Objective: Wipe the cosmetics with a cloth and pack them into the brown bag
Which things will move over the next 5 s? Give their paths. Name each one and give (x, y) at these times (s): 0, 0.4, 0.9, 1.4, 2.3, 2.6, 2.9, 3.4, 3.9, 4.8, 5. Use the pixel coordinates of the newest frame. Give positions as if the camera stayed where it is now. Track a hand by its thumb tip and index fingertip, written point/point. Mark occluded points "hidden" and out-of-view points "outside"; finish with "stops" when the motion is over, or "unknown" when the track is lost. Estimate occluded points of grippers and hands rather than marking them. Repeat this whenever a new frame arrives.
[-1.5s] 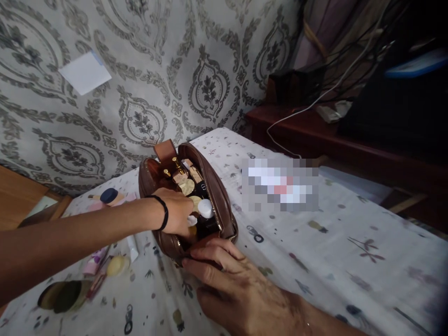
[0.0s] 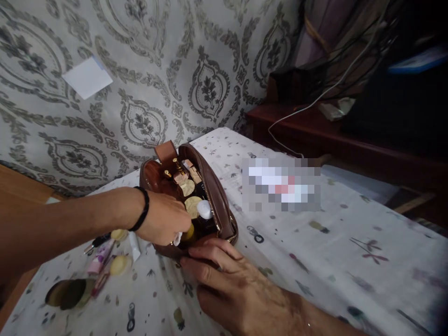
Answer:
white cloth: (177, 239) (176, 242) (185, 225) (171, 192) (67, 274) (48, 276) (16, 292) (33, 280) (49, 269) (94, 284) (64, 307)
pink and white cream tube: (100, 258) (100, 258) (100, 258) (100, 258) (100, 258) (100, 258) (100, 258) (89, 260) (75, 263) (111, 325) (103, 330)
left hand: (172, 238)/(171, 246) (170, 242)/(170, 251) (173, 222)/(178, 241) (165, 196)/(188, 204) (86, 239)/(96, 246) (64, 251)/(75, 250) (31, 266)/(46, 262) (97, 263)/(95, 258) (57, 277)/(61, 275) (93, 298)/(98, 273) (73, 287)/(81, 307)
right hand: (197, 290)/(204, 301) (197, 286)/(199, 298) (197, 285)/(196, 294) (204, 284)/(188, 276) (191, 259)/(201, 235) (181, 257)/(189, 233) (186, 259)/(182, 232) (200, 257)/(173, 237) outside (78, 333)/(91, 322) outside/(88, 330)

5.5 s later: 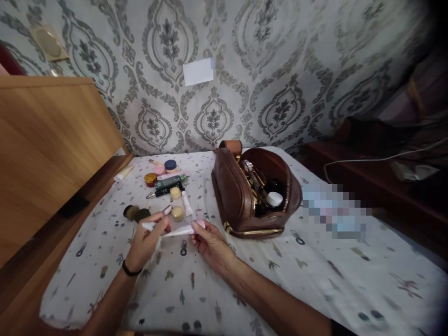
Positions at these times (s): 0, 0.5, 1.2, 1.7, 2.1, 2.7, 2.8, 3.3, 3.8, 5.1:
white cloth: (149, 227) (168, 239) (168, 230) (181, 233) (196, 242) (184, 219) (186, 224) (182, 221) (185, 230) (212, 245)
pink and white cream tube: (182, 230) (184, 263) (193, 243) (212, 244) (214, 235) (203, 256) (206, 250) (205, 258) (204, 257) (222, 266)
left hand: (170, 216)/(169, 231) (183, 229)/(183, 223) (188, 226)/(190, 218) (202, 216)/(203, 211) (205, 221)/(211, 208) (195, 207)/(199, 221) (198, 213)/(204, 217) (191, 210)/(194, 224) (198, 218)/(201, 229) (217, 239)/(220, 223)
right hand: (193, 222)/(194, 225) (182, 240)/(175, 238) (220, 231)/(215, 218) (220, 241)/(206, 249) (215, 233)/(210, 240) (207, 254)/(197, 248) (208, 252)/(197, 240) (212, 247)/(191, 240) (203, 275)/(192, 250) (214, 234)/(208, 236)

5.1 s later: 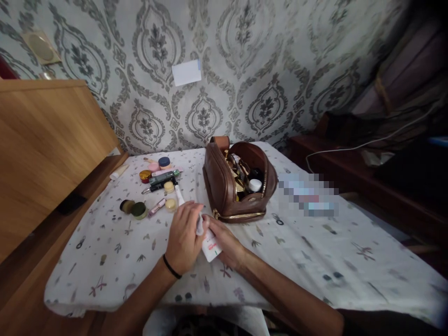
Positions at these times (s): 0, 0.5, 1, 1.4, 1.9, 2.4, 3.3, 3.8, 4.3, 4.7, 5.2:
white cloth: (199, 226) (215, 248) (186, 229) (214, 243) (204, 234) (202, 240) (191, 251) (198, 258) (211, 174) (244, 170) (249, 175)
pink and white cream tube: (209, 243) (202, 227) (204, 232) (204, 222) (209, 246) (209, 235) (209, 236) (223, 254) (245, 159) (266, 163) (267, 174)
left hand: (203, 221)/(207, 207) (207, 249)/(223, 234) (181, 214)/(179, 210) (213, 251)/(227, 237) (204, 237)/(215, 223) (202, 249)/(211, 236) (195, 234)/(194, 228) (214, 236)/(212, 233) (223, 148)/(214, 146) (262, 151)/(247, 153) (259, 160)/(247, 164)
right hand: (201, 217)/(198, 220) (203, 218)/(200, 221) (204, 214)/(201, 214) (205, 217)/(201, 208) (204, 226)/(200, 220) (203, 218)/(201, 216) (208, 213)/(194, 221) (220, 225)/(211, 251) (259, 202)/(248, 193) (263, 216)/(253, 202) (266, 218)/(257, 204)

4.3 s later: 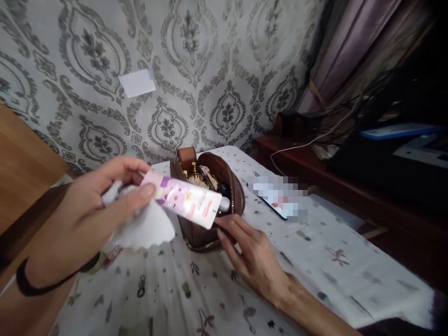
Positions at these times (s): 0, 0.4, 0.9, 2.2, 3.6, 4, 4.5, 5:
white cloth: (142, 224) (197, 199) (207, 202) (206, 219) (205, 223) (206, 222) (200, 212) (202, 214)
pink and white cream tube: (182, 199) (216, 192) (224, 201) (218, 210) (217, 214) (218, 213) (216, 210) (216, 208)
left hand: (154, 186)/(151, 177) (214, 172)/(199, 176) (216, 181)/(202, 188) (216, 204)/(212, 200) (222, 203)/(212, 202) (224, 203)/(213, 200) (216, 192)/(214, 195) (216, 205)/(215, 204)
right hand: (222, 233)/(210, 223) (231, 247)/(217, 232) (234, 250)/(222, 234) (236, 249)/(224, 236) (237, 236)/(226, 224) (239, 237)/(227, 224) (236, 217)/(223, 211) (214, 240)/(210, 225)

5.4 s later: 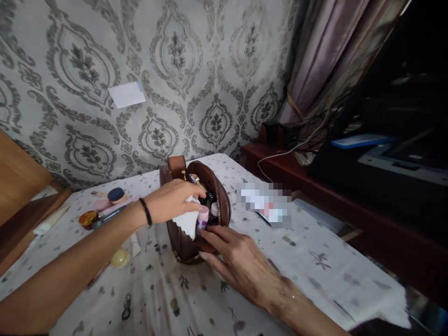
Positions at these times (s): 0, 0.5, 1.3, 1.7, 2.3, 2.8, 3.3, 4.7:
white cloth: (187, 221) (136, 260) (93, 286) (113, 275) (109, 277) (97, 292) (94, 296) (89, 299)
slim white tube with black cap: (135, 245) (135, 245) (135, 245) (135, 245) (133, 234) (118, 271) (117, 275) (114, 277)
left hand: (202, 204)/(205, 200) (143, 231)/(146, 236) (95, 259)/(100, 266) (111, 255)/(116, 250) (106, 270)/(112, 259) (91, 264)/(103, 246) (93, 266)/(105, 265) (89, 265)/(91, 278)
right hand: (202, 251)/(200, 240) (199, 235)/(193, 218) (194, 237)/(184, 225) (132, 262)/(124, 261) (139, 244)/(135, 238) (115, 287)/(121, 276) (115, 291)/(119, 280) (121, 283)/(127, 266)

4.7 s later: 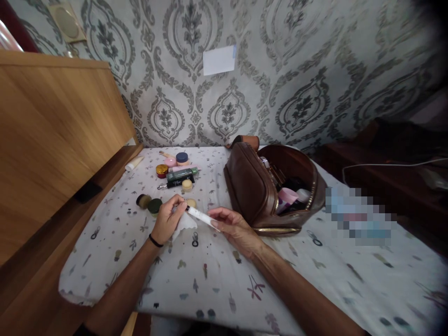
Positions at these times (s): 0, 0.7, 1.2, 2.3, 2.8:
left hand: (186, 201)/(183, 210) (183, 199)/(183, 208) (183, 199)/(183, 208) (181, 195)/(182, 203) (180, 193)/(183, 202)

